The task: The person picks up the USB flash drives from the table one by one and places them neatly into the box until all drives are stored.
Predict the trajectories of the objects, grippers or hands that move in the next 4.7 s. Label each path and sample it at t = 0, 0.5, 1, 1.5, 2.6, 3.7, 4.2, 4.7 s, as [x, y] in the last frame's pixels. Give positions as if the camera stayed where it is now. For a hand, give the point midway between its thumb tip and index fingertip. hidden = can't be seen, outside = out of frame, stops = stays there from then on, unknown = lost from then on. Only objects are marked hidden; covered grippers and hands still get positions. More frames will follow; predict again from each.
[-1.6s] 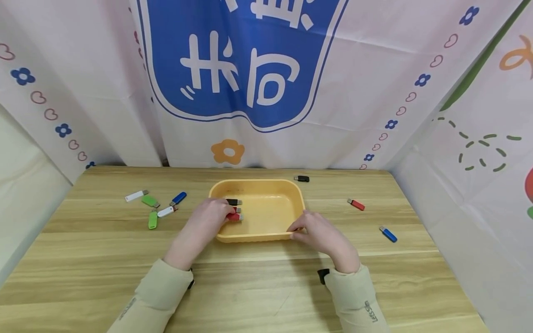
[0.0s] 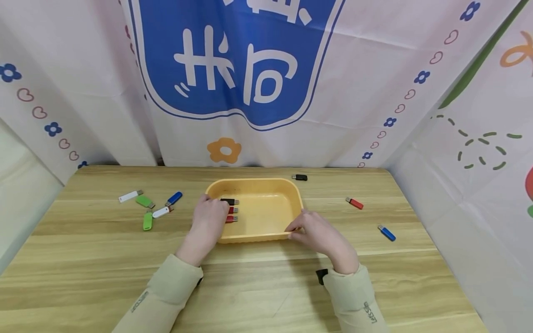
left hand: [213, 213] [213, 213] [221, 209] [208, 194] [129, 207] [140, 226] [138, 227] [129, 221]

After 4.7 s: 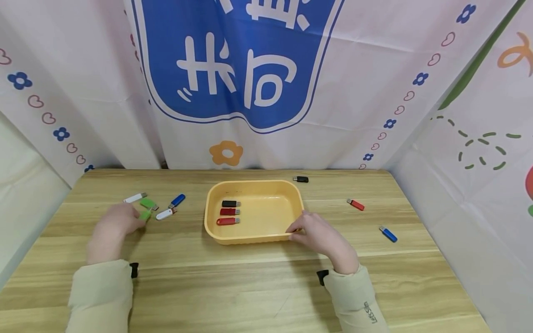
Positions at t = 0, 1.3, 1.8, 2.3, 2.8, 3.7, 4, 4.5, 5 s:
green USB flash drive: [147, 215] [197, 199] [216, 205] [226, 213] [230, 218] [234, 226] [233, 228] stops
left hand: [133, 222] [187, 199] [206, 205] [216, 214] [221, 220] [224, 226] [224, 226] [221, 225] [216, 226]

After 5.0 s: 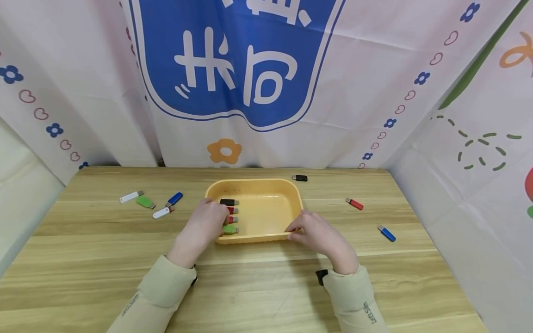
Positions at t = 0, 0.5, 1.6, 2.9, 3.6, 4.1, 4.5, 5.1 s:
left hand: [214, 226] [213, 219] [223, 215] [165, 182] [131, 190] [124, 196] stops

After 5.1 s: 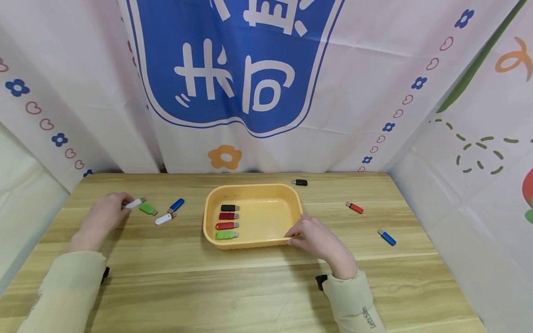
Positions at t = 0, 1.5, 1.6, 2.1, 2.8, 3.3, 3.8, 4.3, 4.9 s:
plain white USB flash drive: [133, 203] [193, 198] [200, 201] [224, 205] [237, 203] [244, 202] [249, 202] stops
left hand: [125, 205] [184, 199] [191, 203] [214, 207] [229, 204] [236, 203] [242, 203] stops

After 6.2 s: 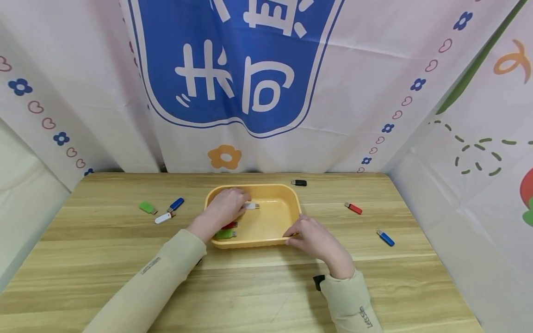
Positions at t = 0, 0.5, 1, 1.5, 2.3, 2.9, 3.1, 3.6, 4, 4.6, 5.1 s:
white USB flash drive with red trim: [165, 217] [165, 217] [165, 217] [165, 217] [165, 217] [164, 218] [164, 218] [165, 218] [164, 218] [175, 214] [181, 202]
left hand: [240, 205] [238, 212] [219, 211] [186, 202] [156, 214] [156, 221] [157, 221] [156, 221] [156, 221] [165, 215] [171, 204]

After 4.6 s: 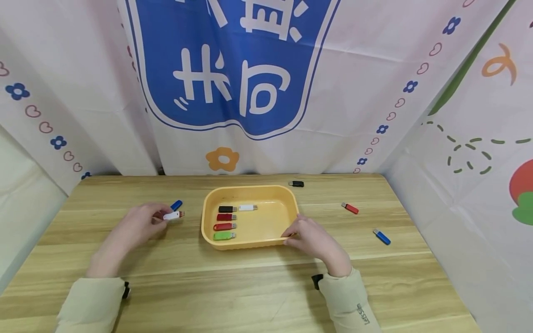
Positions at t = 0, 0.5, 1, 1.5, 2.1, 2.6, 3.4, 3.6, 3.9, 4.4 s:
white USB flash drive with red trim: [173, 216] [180, 204] [197, 204] [216, 208] [232, 211] [240, 211] [245, 215] stops
left hand: [164, 217] [170, 206] [187, 206] [206, 210] [222, 213] [231, 214] [236, 216] stops

